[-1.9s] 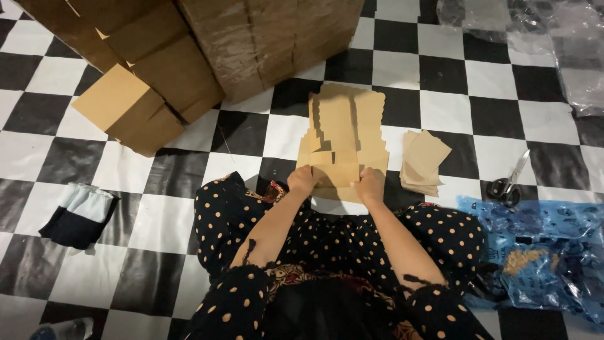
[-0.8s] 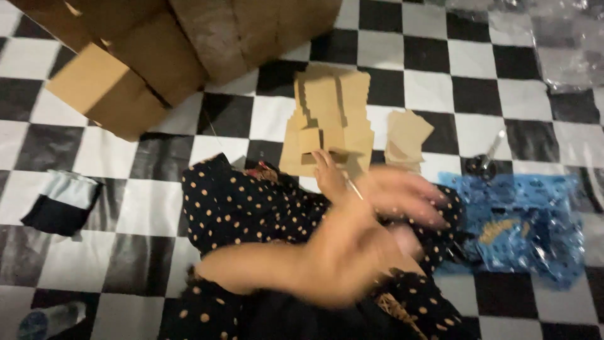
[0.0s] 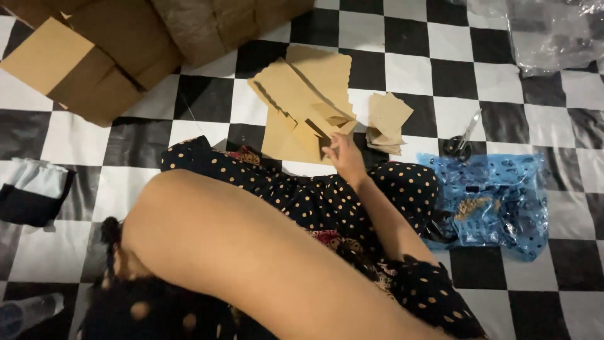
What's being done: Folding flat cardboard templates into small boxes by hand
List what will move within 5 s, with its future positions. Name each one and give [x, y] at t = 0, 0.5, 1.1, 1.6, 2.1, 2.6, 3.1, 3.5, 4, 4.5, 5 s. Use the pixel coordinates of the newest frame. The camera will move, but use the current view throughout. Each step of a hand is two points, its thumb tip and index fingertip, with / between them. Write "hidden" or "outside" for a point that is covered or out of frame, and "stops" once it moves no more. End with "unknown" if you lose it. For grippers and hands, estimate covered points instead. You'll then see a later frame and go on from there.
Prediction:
brown cardboard box template: [301, 102] [291, 109] [283, 118] [276, 123] [275, 130] [275, 131] [272, 128] stops
left hand: [356, 191]/[372, 168] [360, 153]/[382, 124] [287, 139]/[291, 138] [304, 144]/[306, 137] [310, 138]/[315, 137] [318, 146]/[321, 139] [320, 140]/[323, 136] [318, 137]/[322, 137] stops
right hand: [322, 148]/[330, 135] [333, 149]/[330, 146] [334, 141]/[335, 141] [324, 143]/[319, 141] [322, 134]/[330, 137] [332, 139]/[334, 139] [329, 146]/[334, 138] [327, 144]/[333, 139] [325, 141]/[333, 139] [328, 146]/[332, 140] [328, 145]/[334, 139]

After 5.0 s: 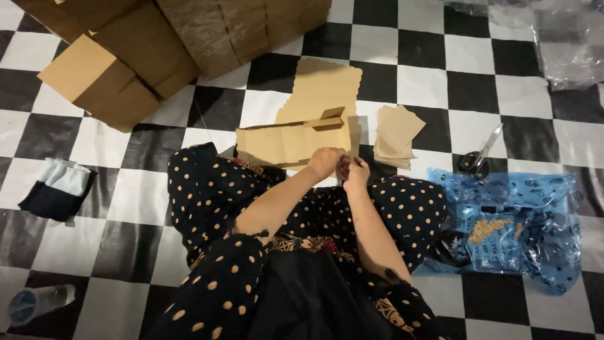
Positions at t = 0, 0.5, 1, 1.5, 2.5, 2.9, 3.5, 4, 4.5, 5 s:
brown cardboard box template: [293, 141] [295, 140] [292, 143] [297, 143] [303, 142] [304, 142] [303, 146] [300, 148] [298, 148] [303, 133]
left hand: [339, 158]/[344, 158] [338, 157]/[340, 156] [332, 156]/[335, 156] [292, 165]/[291, 160] [320, 155]/[320, 157] [323, 157]/[324, 156] [325, 157]/[326, 155] [326, 160]/[329, 158] [323, 156]/[328, 153] [320, 166]/[325, 150]
right hand: [350, 162]/[356, 156] [351, 165]/[362, 150] [343, 163]/[342, 153] [347, 158]/[346, 158] [339, 164]/[341, 157] [335, 165]/[339, 156] [333, 162]/[336, 157] [325, 160]/[334, 156] [327, 164]/[331, 159] [332, 164]/[333, 155]

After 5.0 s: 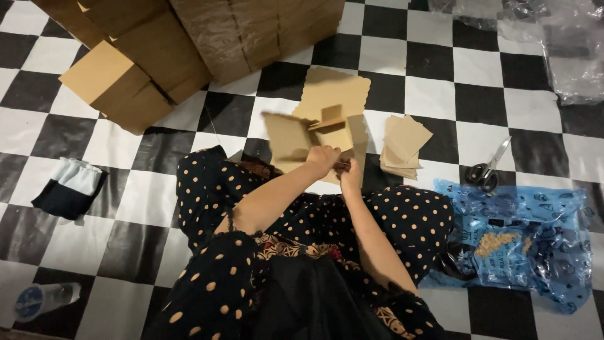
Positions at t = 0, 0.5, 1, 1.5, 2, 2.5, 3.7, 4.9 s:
brown cardboard box template: [311, 138] [316, 141] [304, 127] [319, 143] [317, 151] [316, 148] [311, 140] [308, 139]
left hand: [327, 171]/[332, 155] [318, 166]/[320, 171] [314, 157]/[310, 150] [316, 176]/[320, 168] [311, 171]/[310, 171] [319, 164]/[319, 162] [328, 162]/[327, 164] [326, 168]/[327, 163]
right hand: [340, 169]/[340, 160] [356, 165]/[360, 158] [339, 157]/[343, 154] [337, 167]/[343, 167] [348, 170]/[349, 169] [336, 171]/[342, 164] [330, 166]/[338, 159] [330, 166]/[336, 159]

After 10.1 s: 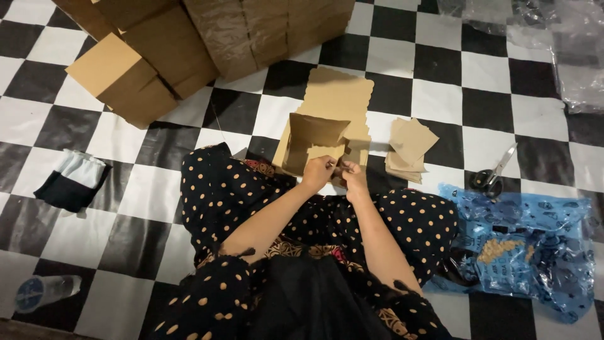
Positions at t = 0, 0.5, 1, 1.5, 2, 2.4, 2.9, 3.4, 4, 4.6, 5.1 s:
brown cardboard box template: [315, 144] [316, 143] [318, 145] [318, 143] [320, 139] [335, 134] [351, 135] [340, 134] [341, 136] [324, 139] [320, 162]
left hand: [332, 167]/[334, 163] [332, 170]/[334, 164] [330, 170]/[335, 163] [330, 162]/[329, 165] [326, 169]/[327, 171] [326, 177]/[332, 178] [325, 181]/[325, 187] [323, 174]/[325, 180] [327, 173]/[329, 178] [334, 165]/[333, 163] [333, 170]/[330, 170]
right hand: [341, 169]/[345, 161] [339, 173]/[342, 163] [339, 174]/[342, 164] [343, 171]/[345, 163] [350, 166]/[359, 160] [357, 159]/[362, 159] [360, 158]/[366, 159] [346, 167]/[357, 162] [345, 165]/[353, 162] [340, 172]/[349, 163] [337, 174]/[349, 165]

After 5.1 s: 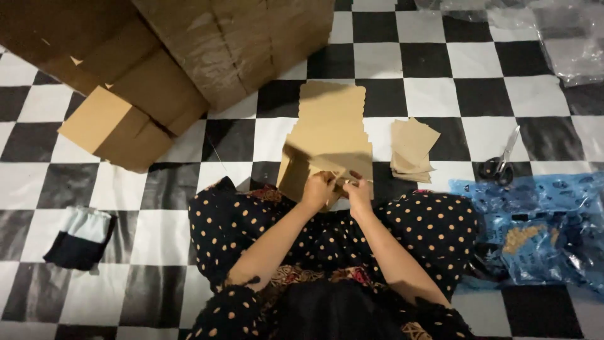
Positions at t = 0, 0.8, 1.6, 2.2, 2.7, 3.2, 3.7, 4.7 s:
brown cardboard box template: [321, 175] [315, 181] [316, 181] [315, 177] [315, 182] [313, 181] [305, 177] [312, 166]
left hand: [335, 180]/[332, 180] [332, 179]/[330, 178] [331, 177]/[331, 176] [335, 180]/[334, 178] [335, 182]/[336, 180] [325, 171]/[330, 168] [336, 187]/[332, 179] [329, 175]/[326, 175]
right hand: [340, 184]/[350, 173] [338, 172]/[349, 174] [340, 175]/[350, 173] [340, 179]/[352, 176] [343, 182]/[348, 176] [342, 185]/[344, 177] [326, 182]/[339, 179] [347, 175]/[348, 167]

